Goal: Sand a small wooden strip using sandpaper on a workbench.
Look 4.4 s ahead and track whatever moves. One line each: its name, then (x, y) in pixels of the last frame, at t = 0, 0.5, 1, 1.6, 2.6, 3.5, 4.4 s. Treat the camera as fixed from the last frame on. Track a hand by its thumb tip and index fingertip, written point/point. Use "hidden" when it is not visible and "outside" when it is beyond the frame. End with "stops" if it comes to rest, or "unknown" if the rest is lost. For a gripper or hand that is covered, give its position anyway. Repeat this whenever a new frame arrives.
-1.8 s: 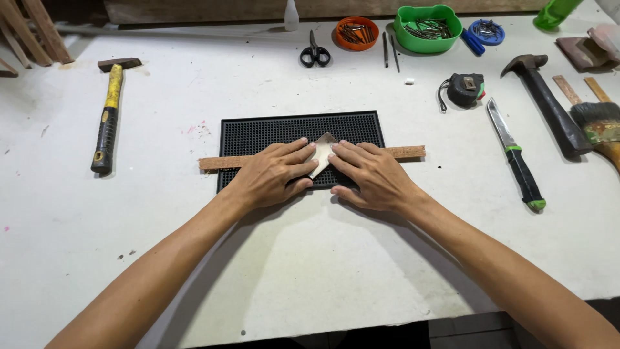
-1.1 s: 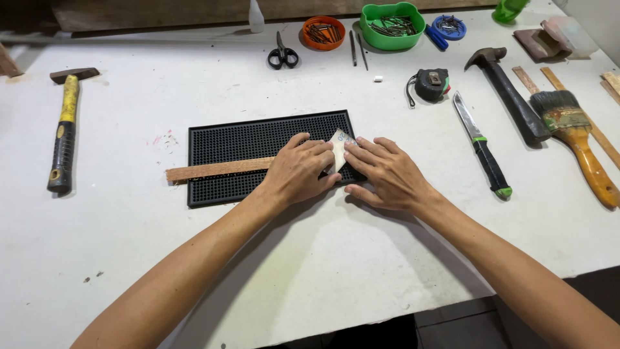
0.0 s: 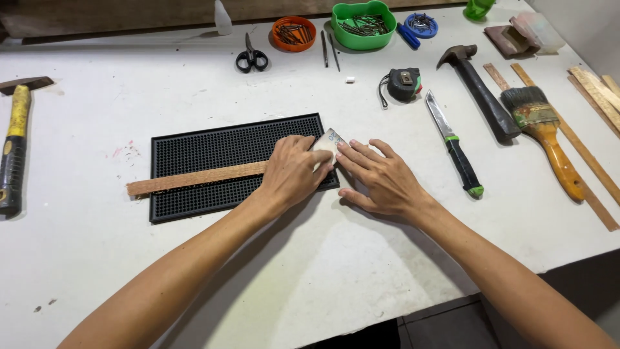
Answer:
folded piece of sandpaper: (328, 148) (322, 123) (278, 164) (310, 155) (190, 177) (170, 180) (148, 208)
left hand: (331, 166)/(331, 152) (316, 130)/(318, 121) (276, 180)/(288, 168) (311, 168)/(316, 165) (191, 191)/(203, 185) (172, 192)/(181, 189) (159, 220)/(164, 220)
right hand: (338, 193)/(339, 153) (343, 155)/(348, 101) (297, 197)/(292, 175) (328, 176)/(328, 166) (211, 198)/(214, 185) (199, 193)/(197, 183) (189, 213)/(180, 207)

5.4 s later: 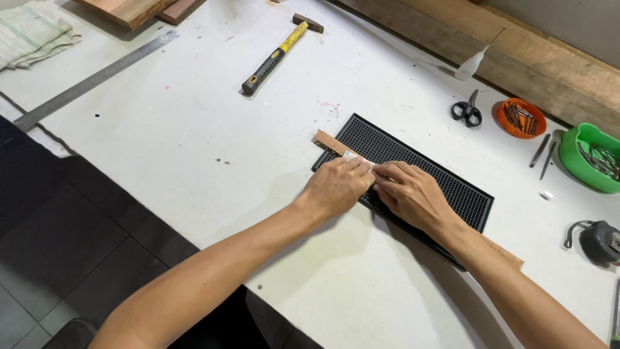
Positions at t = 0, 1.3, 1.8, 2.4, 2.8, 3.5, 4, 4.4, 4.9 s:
folded piece of sandpaper: (359, 162) (364, 164) (344, 149) (401, 147) (351, 131) (343, 138) (360, 141) (344, 136) (347, 138)
thin reddish wooden strip: (412, 196) (412, 196) (412, 196) (412, 196) (430, 211) (431, 195) (438, 207) stops
left hand: (362, 176)/(362, 178) (364, 177)/(363, 179) (338, 157)/(342, 159) (392, 139)/(394, 138) (340, 123)/(346, 122) (351, 142)/(339, 131) (368, 146)/(361, 135) (351, 142)/(346, 130) (353, 146)/(348, 128)
right hand: (378, 188)/(377, 180) (382, 189)/(380, 180) (352, 170)/(352, 162) (408, 163)/(409, 144) (385, 175)/(383, 154) (366, 172)/(367, 153) (370, 180)/(369, 169) (368, 180)/(369, 169) (372, 181)/(377, 171)

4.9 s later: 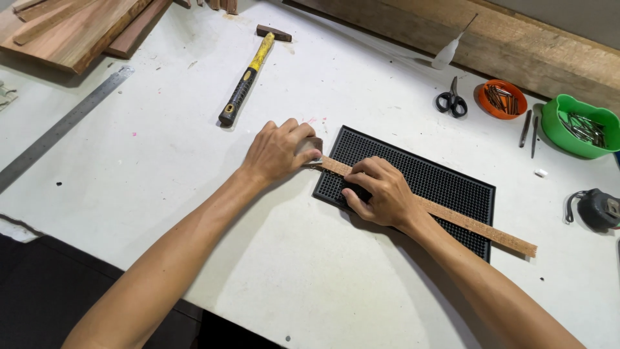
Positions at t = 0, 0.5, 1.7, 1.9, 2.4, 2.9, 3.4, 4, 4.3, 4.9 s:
folded piece of sandpaper: (312, 150) (331, 154) (385, 167) (352, 154) (368, 166) (410, 196) (435, 204) (454, 215) (508, 241) (404, 193)
left hand: (320, 158)/(312, 139) (339, 160)/(330, 144) (391, 173)/(382, 157) (357, 156)/(350, 143) (355, 169)/(363, 167) (393, 196)/(408, 190) (416, 203)/(432, 203) (434, 215)/(447, 213) (483, 236)/(501, 238) (385, 195)/(402, 190)
right hand: (346, 191)/(349, 180) (344, 190)/(350, 182) (405, 204)/(414, 175) (363, 171)/(374, 133) (370, 173)/(375, 166) (420, 208)/(420, 205) (443, 217)/(443, 213) (461, 230)/(465, 231) (514, 260)/(520, 256) (415, 207)/(416, 202)

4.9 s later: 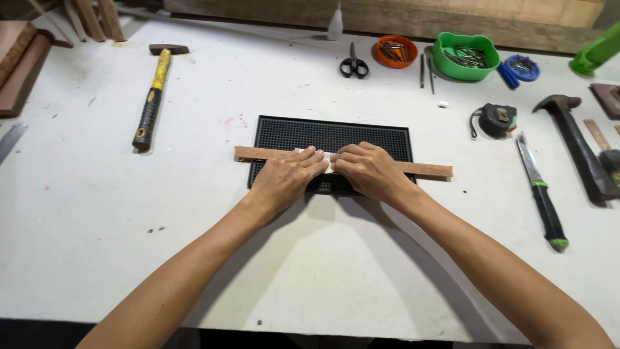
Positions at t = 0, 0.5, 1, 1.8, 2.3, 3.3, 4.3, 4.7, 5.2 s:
folded piece of sandpaper: (326, 161) (273, 160) (299, 163) (256, 154) (370, 186) (449, 132) (451, 117) stops
left hand: (310, 168)/(324, 159) (254, 166)/(263, 158) (278, 172)/(284, 166) (227, 159)/(235, 155) (355, 198)/(353, 195) (449, 130)/(442, 130) (531, 204)/(517, 190) (568, 183)/(547, 177) (570, 176)/(554, 183)
right hand: (340, 170)/(339, 165) (282, 163)/(279, 160) (309, 171)/(304, 168) (263, 160)/(262, 158) (394, 197)/(399, 194) (471, 155)/(472, 136) (605, 225)/(612, 195) (587, 194)/(598, 169) (565, 176)/(566, 169)

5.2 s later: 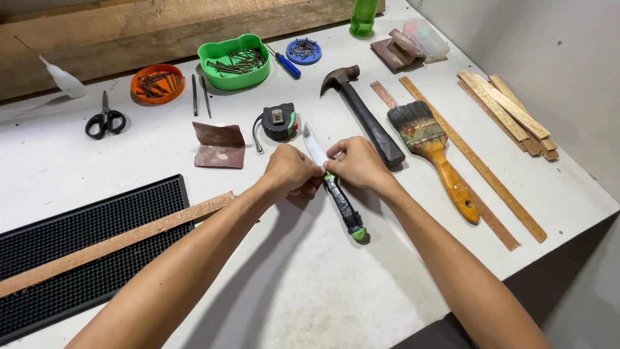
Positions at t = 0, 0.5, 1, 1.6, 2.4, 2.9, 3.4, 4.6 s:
thin reddish wooden strip: (111, 244) (111, 244) (111, 244) (111, 244) (111, 244) (117, 237) (116, 232) (133, 233)
knife with black and green handle: (331, 181) (332, 151) (250, 160) outside outside outside outside outside
left hand: (325, 167)/(317, 180) (334, 149)/(334, 156) (242, 171)/(244, 174) outside outside outside outside outside
right hand: (327, 166)/(332, 155) (335, 136)/(335, 129) (237, 148)/(242, 139) outside outside outside outside outside

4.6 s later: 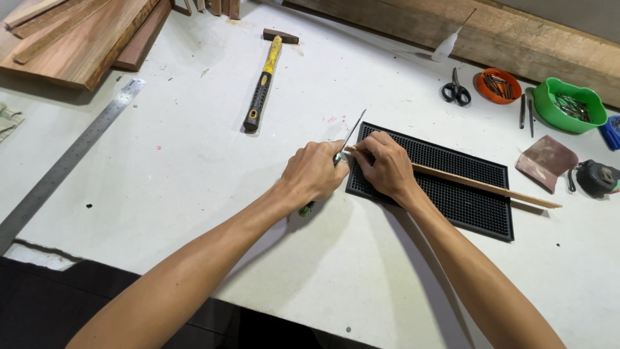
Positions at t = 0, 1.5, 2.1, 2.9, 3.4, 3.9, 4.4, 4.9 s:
knife with black and green handle: (336, 160) (325, 166) (329, 160) (335, 154) (333, 152) (332, 154) (336, 153) (336, 150)
left hand: (333, 170)/(338, 148) (323, 170)/(330, 146) (325, 167)/(337, 145) (328, 161)/(340, 142) (329, 157)/(340, 138) (333, 160)/(340, 143) stops
right hand: (354, 154)/(360, 152) (364, 162)/(370, 154) (362, 143)/(367, 142) stops

